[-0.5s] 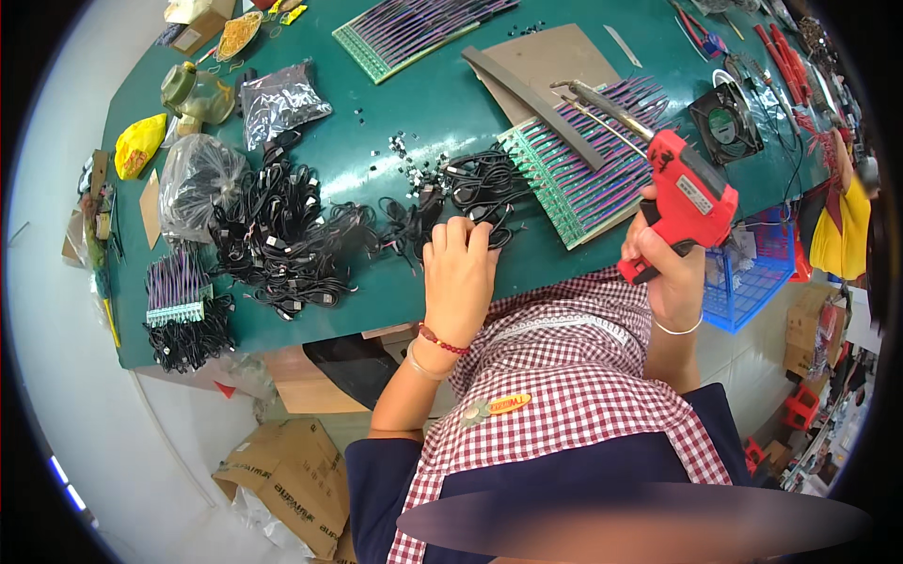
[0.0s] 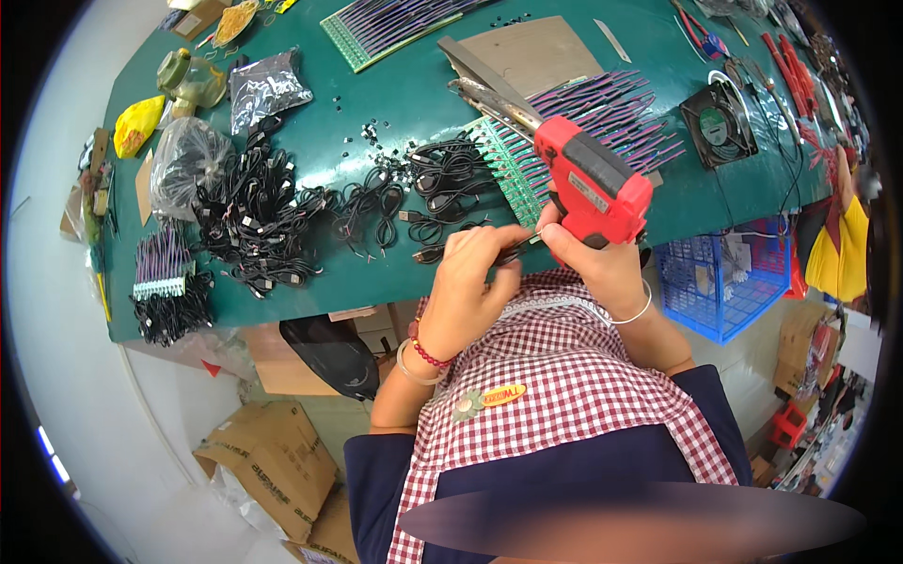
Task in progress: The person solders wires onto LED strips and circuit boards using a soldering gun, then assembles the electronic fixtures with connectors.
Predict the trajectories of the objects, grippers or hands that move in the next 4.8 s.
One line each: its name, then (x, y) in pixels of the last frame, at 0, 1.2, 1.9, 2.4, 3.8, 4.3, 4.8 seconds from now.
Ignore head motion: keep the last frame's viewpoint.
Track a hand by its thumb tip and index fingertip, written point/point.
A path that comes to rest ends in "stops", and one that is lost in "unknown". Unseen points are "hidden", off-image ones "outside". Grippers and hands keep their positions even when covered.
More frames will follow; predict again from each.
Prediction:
red soldering gun: (593, 183) (610, 179) (652, 254) (637, 259) (636, 279) (632, 279) (627, 284)
black USB cable: (463, 247) (470, 235) (429, 235) (424, 234) stops
left hand: (514, 259)/(521, 239) (538, 229)/(535, 226) (497, 193)/(496, 191) (494, 189)/(493, 188) stops
right hand: (546, 231)/(547, 215) (567, 225)/(573, 185) (623, 274)/(620, 248) (610, 283)/(608, 259) (607, 298)/(609, 273) (603, 296)/(606, 280) (600, 301)/(603, 286)

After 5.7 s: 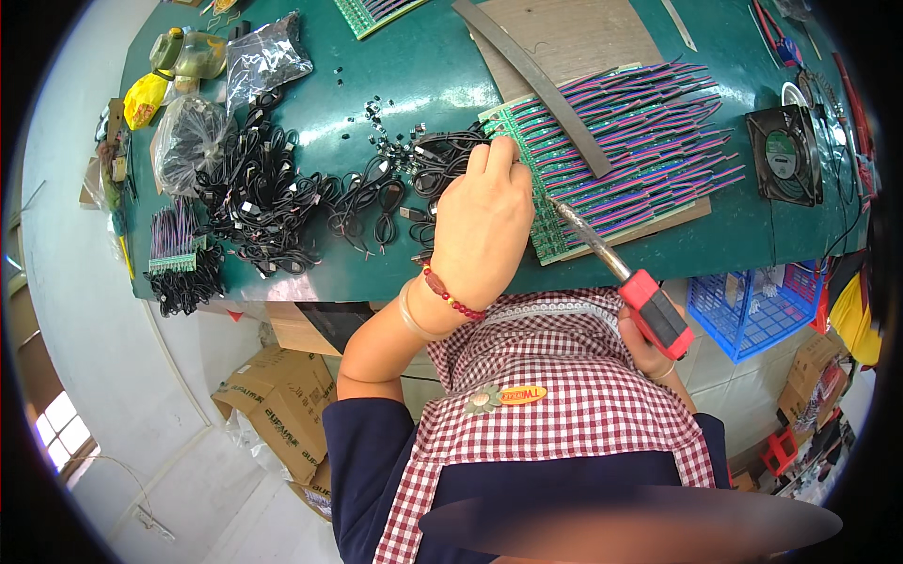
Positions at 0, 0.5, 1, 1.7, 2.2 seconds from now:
red soldering gun: (655, 314) (651, 309) (660, 310) (690, 287) (707, 278)
black USB cable: (427, 238) (426, 239) (428, 239) (431, 240) (481, 231)
right hand: (619, 325)/(625, 305) (617, 324)/(622, 303) (622, 324)/(628, 309) (658, 311)/(652, 277) (675, 301)/(665, 267)

